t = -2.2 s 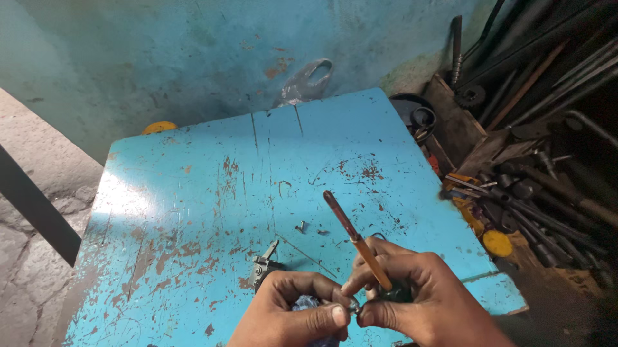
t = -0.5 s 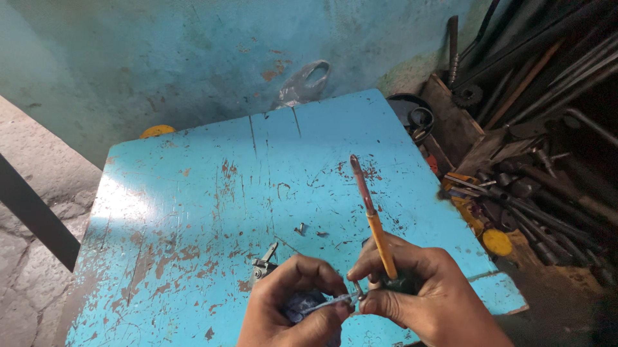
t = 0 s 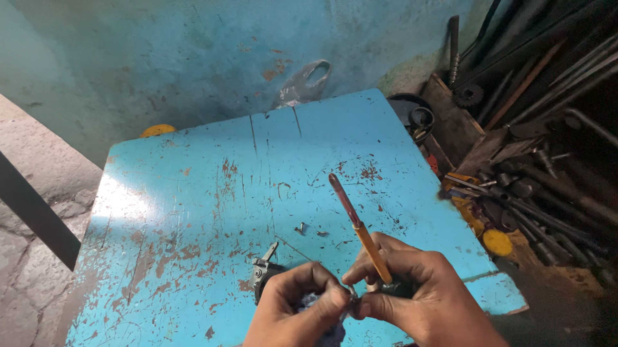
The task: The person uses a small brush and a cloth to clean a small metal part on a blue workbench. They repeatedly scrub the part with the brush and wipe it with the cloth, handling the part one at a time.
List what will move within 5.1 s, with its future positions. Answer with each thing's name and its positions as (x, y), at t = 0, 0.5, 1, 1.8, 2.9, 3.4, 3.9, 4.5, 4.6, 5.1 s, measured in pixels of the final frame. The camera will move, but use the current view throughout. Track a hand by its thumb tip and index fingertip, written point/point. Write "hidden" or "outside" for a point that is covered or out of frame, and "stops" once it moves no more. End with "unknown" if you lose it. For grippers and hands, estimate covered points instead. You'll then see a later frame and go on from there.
green-handled screwdriver with orange shaft: (378, 260) (377, 264) (373, 270) (367, 278) (355, 245) (353, 247) (343, 253) (325, 262) (313, 270) (332, 263)
blue cloth rag: (314, 308) (304, 306) (305, 311) (311, 314) (227, 265) (224, 278) (223, 275) (218, 276) stops
small metal part: (352, 300) (353, 302) (352, 309) (353, 311) (222, 219) (221, 221) (218, 219) stops
left hand: (345, 291)/(340, 304) (335, 306)/(315, 314) (345, 321)/(345, 319) (349, 309)/(351, 318) (219, 227)/(229, 218) (214, 229)/(229, 222) (212, 228)/(228, 218) (211, 229)/(223, 221) stops
right hand: (351, 313)/(350, 296) (352, 316)/(349, 295) (347, 323)/(345, 302) (343, 318)/(344, 304) (380, 282)/(373, 251) (384, 265)/(376, 247) (372, 261)/(360, 253) (358, 257)/(346, 280) (340, 267)/(327, 295) (369, 262)/(366, 289)

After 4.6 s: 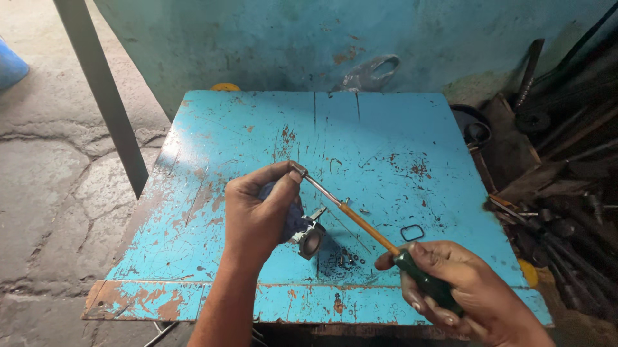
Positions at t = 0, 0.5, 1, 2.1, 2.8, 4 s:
green-handled screwdriver with orange shaft: (377, 236) (383, 239) (379, 240) (381, 223) (374, 230) (374, 229)
right hand: (406, 238)/(383, 262) (422, 246)/(411, 270) (417, 252)/(407, 276) (419, 240)/(415, 256) (400, 232)/(402, 278) (404, 237)/(412, 267)

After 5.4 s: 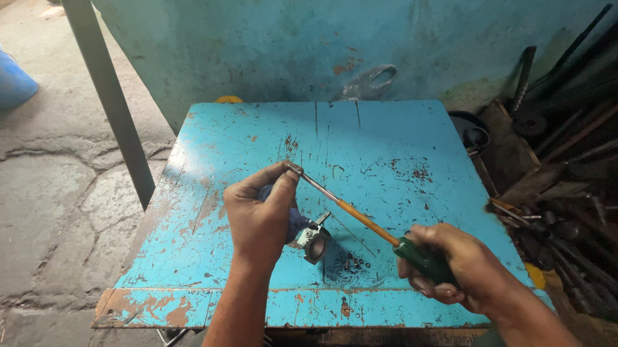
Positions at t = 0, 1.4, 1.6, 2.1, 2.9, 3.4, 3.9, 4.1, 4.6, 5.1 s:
right hand: (414, 227)/(408, 269) (408, 241)/(418, 259) (413, 237)/(410, 268) (412, 230)/(413, 273) (397, 243)/(406, 268) (404, 246)/(413, 262) (405, 239)/(413, 247) (408, 221)/(400, 262) (409, 226)/(401, 262) (400, 239)/(404, 260)

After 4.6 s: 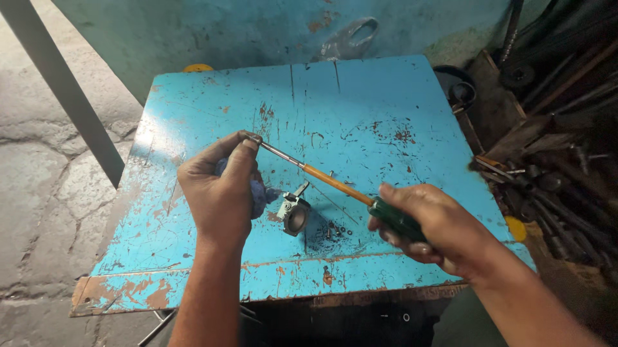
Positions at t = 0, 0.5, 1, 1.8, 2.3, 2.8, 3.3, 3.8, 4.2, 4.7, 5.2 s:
right hand: (387, 191)/(381, 229) (379, 206)/(384, 227) (376, 208)/(388, 221) (390, 186)/(377, 230) (375, 210)/(376, 217) (374, 221)/(380, 225) (379, 211)/(389, 226) (370, 214)/(388, 226) (374, 197)/(376, 242) (383, 190)/(379, 236) (387, 194)/(375, 238)

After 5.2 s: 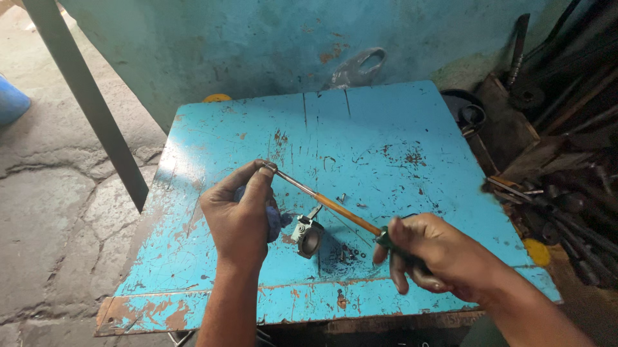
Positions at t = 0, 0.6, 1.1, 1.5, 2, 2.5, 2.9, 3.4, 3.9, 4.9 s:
green-handled screwdriver with orange shaft: (358, 221) (359, 219) (360, 216) (361, 218) (361, 222) (359, 204) (352, 207) (358, 221) (358, 214) (359, 221)
small metal part: (269, 167) (271, 168) (269, 166) (271, 167) (272, 169) (252, 166) (254, 164) (276, 168) (265, 167) (267, 167)
left hand: (266, 168)/(270, 159) (267, 172)/(274, 166) (265, 171)/(270, 162) (267, 169)/(272, 161) (267, 171)/(272, 163) (250, 166)/(257, 161) (253, 165)/(259, 156) (272, 173)/(274, 163) (262, 169)/(265, 160) (262, 171)/(267, 163)
right hand: (398, 218)/(387, 261) (391, 223)/(394, 262) (387, 239)/(394, 253) (383, 238)/(396, 243) (371, 251)/(390, 239) (427, 219)/(401, 204) (395, 208)/(390, 235) (385, 246)/(371, 243) (399, 229)/(377, 218) (387, 227)/(393, 244)

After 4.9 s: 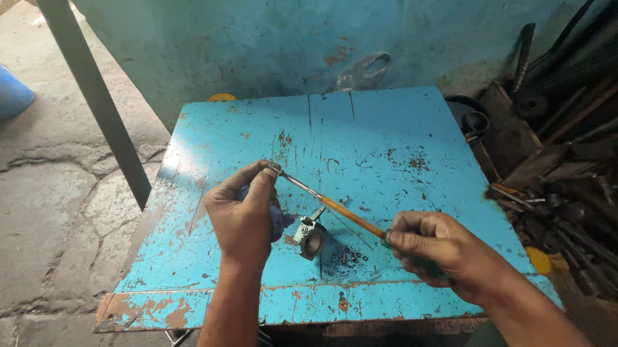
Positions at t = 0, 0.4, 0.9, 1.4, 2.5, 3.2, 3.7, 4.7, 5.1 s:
green-handled screwdriver with orange shaft: (364, 225) (362, 225) (364, 226) (358, 228) (368, 222) (369, 192) (361, 185) stops
small metal part: (274, 168) (274, 168) (273, 171) (266, 175) (274, 176) (267, 169) (259, 170) stops
left hand: (269, 172)/(275, 164) (270, 171)/(275, 163) (267, 173)/(271, 165) (260, 173)/(267, 179) (266, 173)/(272, 182) (264, 173)/(267, 165) (256, 172)/(258, 167) stops
right hand: (392, 231)/(397, 248) (393, 232)/(397, 263) (399, 221)/(397, 273) (409, 206)/(385, 254) (401, 224)/(401, 241) (454, 179)/(423, 203) (432, 178)/(431, 182) (437, 181)/(426, 174) (435, 176)/(423, 181)

